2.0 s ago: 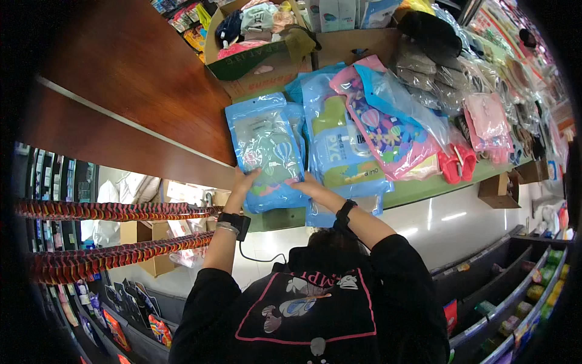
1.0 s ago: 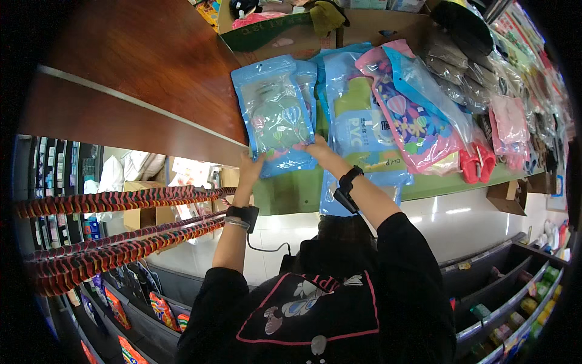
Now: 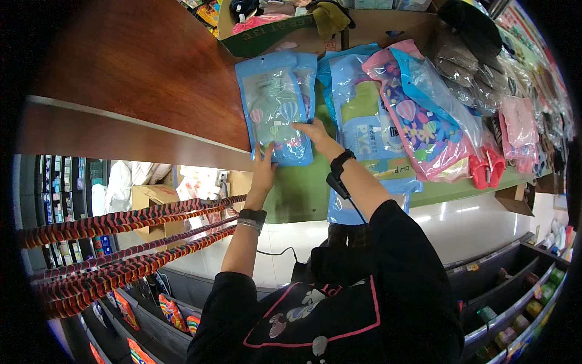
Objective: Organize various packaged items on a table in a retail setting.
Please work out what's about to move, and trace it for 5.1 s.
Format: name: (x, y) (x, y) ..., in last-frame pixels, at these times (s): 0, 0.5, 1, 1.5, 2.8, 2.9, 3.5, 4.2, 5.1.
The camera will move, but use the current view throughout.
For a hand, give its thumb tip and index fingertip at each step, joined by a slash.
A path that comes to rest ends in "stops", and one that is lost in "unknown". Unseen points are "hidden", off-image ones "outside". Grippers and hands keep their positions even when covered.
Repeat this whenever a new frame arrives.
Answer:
small blue pouch with mint-green balloon-print hot water bottle: (275, 109) (282, 126) (284, 127) (287, 124) (282, 120) (282, 121) (263, 100) (291, 116) (280, 84)
small blue pouch with purple balloon-print hot water bottle: (305, 91) (309, 99) (313, 100) (316, 97) hidden hidden hidden hidden hidden
left hand: (274, 161)/(272, 139) (277, 178)/(258, 162) (284, 183)/(267, 155) (283, 174)/(266, 149) (270, 151)/(257, 151) (271, 152)/(258, 152) (261, 150)/(253, 141) (275, 166)/(270, 163) (229, 140)/(252, 138)
right hand: (293, 124)/(299, 120) (302, 136)/(310, 121) (302, 134)/(323, 117) (314, 121)/(320, 118) (302, 118)/(323, 113) (303, 119)/(323, 112) (303, 107)/(306, 95) (322, 121)/(309, 106) (321, 98)/(327, 90)

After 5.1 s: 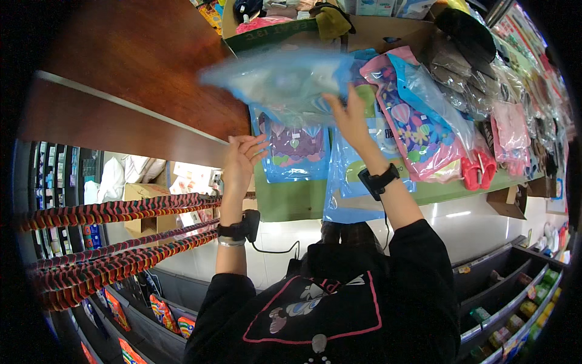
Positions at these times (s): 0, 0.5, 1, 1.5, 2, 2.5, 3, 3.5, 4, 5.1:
small blue pouch with mint-green balloon-print hot water bottle: (284, 84) (297, 113) (293, 112) (288, 109) (302, 165) (324, 171) (307, 179) (374, 148) (312, 190) (297, 194)
small blue pouch with purple balloon-print hot water bottle: (291, 135) (301, 136) (301, 140) (299, 139) (320, 205) (321, 212) (312, 221) (299, 207) (287, 208) hidden
small blue pouch with purple balloon-print hot water bottle: hidden hidden hidden hidden hidden (278, 179) (266, 190) (267, 187) (265, 192) hidden
left hand: (231, 136)/(253, 135) (271, 131)/(265, 131) (280, 129)/(271, 124) (275, 133)/(258, 131) (285, 190)/(278, 185) (285, 203)/(287, 207) (280, 209)/(282, 212) (282, 208)/(282, 211) (282, 215)/(283, 215) (284, 200)/(276, 192)
right hand: (323, 99)/(329, 91) (316, 104)/(325, 104) (309, 108)/(324, 106) (300, 123)/(313, 125) (321, 175)/(325, 170) (342, 188)/(351, 175) (336, 183)/(342, 167) (394, 166)/(400, 147) (336, 193)/(339, 178) (328, 185)/(333, 176)

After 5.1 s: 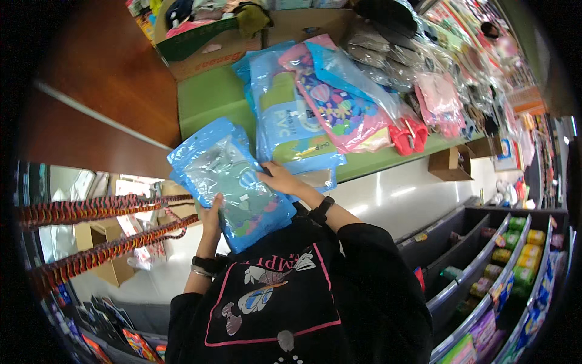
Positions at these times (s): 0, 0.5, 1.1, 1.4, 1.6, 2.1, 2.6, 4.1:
small blue pouch with mint-green balloon-print hot water bottle: (231, 186) (234, 159) (263, 165) (280, 172) (283, 178) (296, 189) (294, 196) (218, 113)
small blue pouch with purple balloon-print hot water bottle: hidden (248, 180) (272, 179) (275, 164) (277, 153) (285, 170) (291, 178) hidden
small blue pouch with purple balloon-print hot water bottle: hidden hidden hidden hidden (288, 138) (287, 152) (288, 163) hidden
left hand: (219, 194)/(211, 188) (227, 174)/(230, 174) (190, 185)/(211, 178) (225, 183)/(223, 172) (225, 191)/(218, 175) (243, 200)/(235, 181) (234, 168)/(232, 153) (187, 85)/(180, 72)
right hand: (258, 172)/(263, 164) (275, 185)/(269, 178) (313, 168)/(311, 164) (321, 168)/(318, 160) (333, 171)/(328, 158) (339, 178)/(335, 158) (338, 178)/(334, 165) (247, 130)/(248, 129)

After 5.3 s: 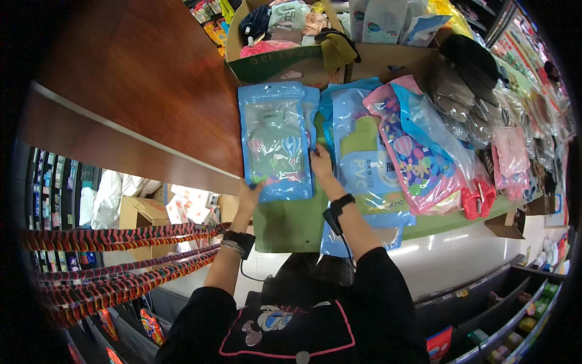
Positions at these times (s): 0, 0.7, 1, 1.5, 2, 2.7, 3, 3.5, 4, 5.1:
left hand: (265, 182)/(255, 174) (289, 203)/(294, 181) (283, 201)/(286, 179) (278, 204)/(283, 182) (278, 201)/(282, 181) (335, 209)/(332, 196) (350, 202)/(335, 194) (361, 199)/(345, 188) (338, 196)/(330, 185) (344, 195)/(332, 182)
right hand: (311, 150)/(315, 141) (313, 132)/(313, 124) (315, 131)/(317, 124) (302, 133)/(309, 130) (315, 134)/(319, 131) (392, 217)/(395, 206) (384, 220)/(386, 205) (380, 214)/(382, 198) (410, 186)/(421, 167) (435, 183)/(435, 173)

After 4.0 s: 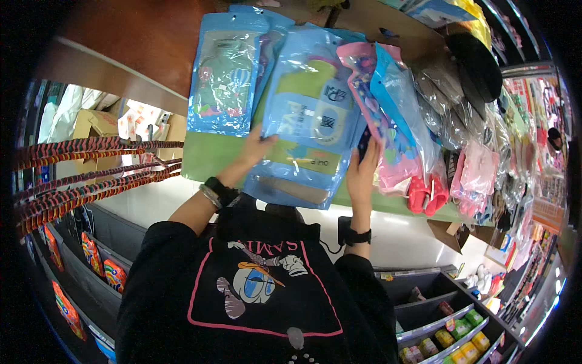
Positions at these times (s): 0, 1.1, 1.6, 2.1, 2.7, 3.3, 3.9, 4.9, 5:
light blue PVC pouch with olive-green hot water bottle: (311, 111) (314, 115) (321, 115) (379, 106) (304, 137) (299, 138) (297, 141) (298, 138) (291, 137)
light blue PVC pouch with beige hot water bottle: (291, 182) (292, 182) (278, 175) (307, 137) (267, 133) hidden hidden hidden hidden
bright blue PVC pouch with dark blue hot water bottle: (397, 102) (397, 102) (397, 102) (397, 102) (397, 102) (397, 102) (397, 102) (394, 146) (366, 153)
empty clear plastic bag: (414, 114) (414, 114) (414, 114) (414, 114) (414, 114) (414, 114) (419, 135) (421, 150) (371, 164)
pink pouch with floral hot water bottle: (377, 114) (389, 126) (391, 108) stops
left hand: (276, 136)/(271, 123) (281, 137)/(274, 121) (304, 135)/(296, 111) (281, 134)/(272, 120) (260, 120)/(261, 124) (276, 135)/(271, 128) (271, 138)/(266, 130) stops
right hand: (355, 148)/(374, 133) (384, 155)/(388, 145) (312, 179)/(322, 151) (398, 152)/(400, 150) (292, 189)/(287, 173) (275, 200)/(272, 183) (401, 122)/(416, 102) (440, 191)/(453, 186) (387, 178)/(388, 163)

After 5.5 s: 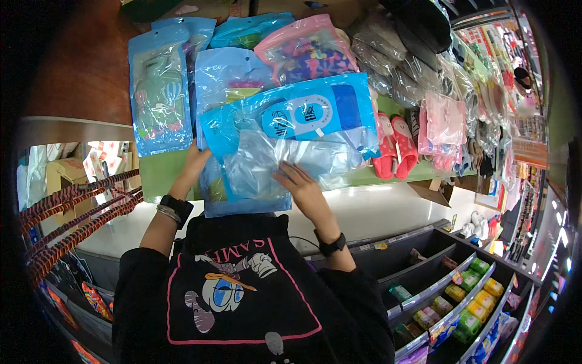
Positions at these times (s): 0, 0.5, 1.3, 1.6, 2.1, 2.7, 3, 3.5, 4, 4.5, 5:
bright blue PVC pouch with dark blue hot water bottle: (289, 135) (288, 136) (287, 136) (289, 149) (262, 124) (255, 119) (253, 124) (243, 131) stops
empty clear plastic bag: (289, 164) (484, 115) hidden hidden hidden hidden hidden hidden hidden hidden hidden
pink pouch with floral hot water bottle: (314, 73) (314, 73) (314, 73) (314, 73) (314, 73) (314, 73) (314, 73) (314, 73) (315, 98) (309, 103) (308, 105)
left hand: (212, 143)/(208, 134) (212, 144)/(206, 134) (212, 144)/(206, 134) (215, 143)/(209, 132) (215, 144)/(210, 132) (202, 135)/(209, 134) (216, 143)/(212, 135) (216, 147)/(213, 138) (217, 146)/(215, 139) (217, 145)/(217, 138) (212, 140)/(209, 132)
right hand: (293, 181)/(279, 168) (494, 149)/(506, 131) (311, 104)/(310, 77) (289, 122)/(282, 95) (317, 129)/(320, 116) (290, 113)/(298, 101) (282, 118)/(290, 107) (332, 97)/(338, 92) (345, 100)/(351, 102) (336, 100)/(338, 94) (338, 100)/(339, 93)

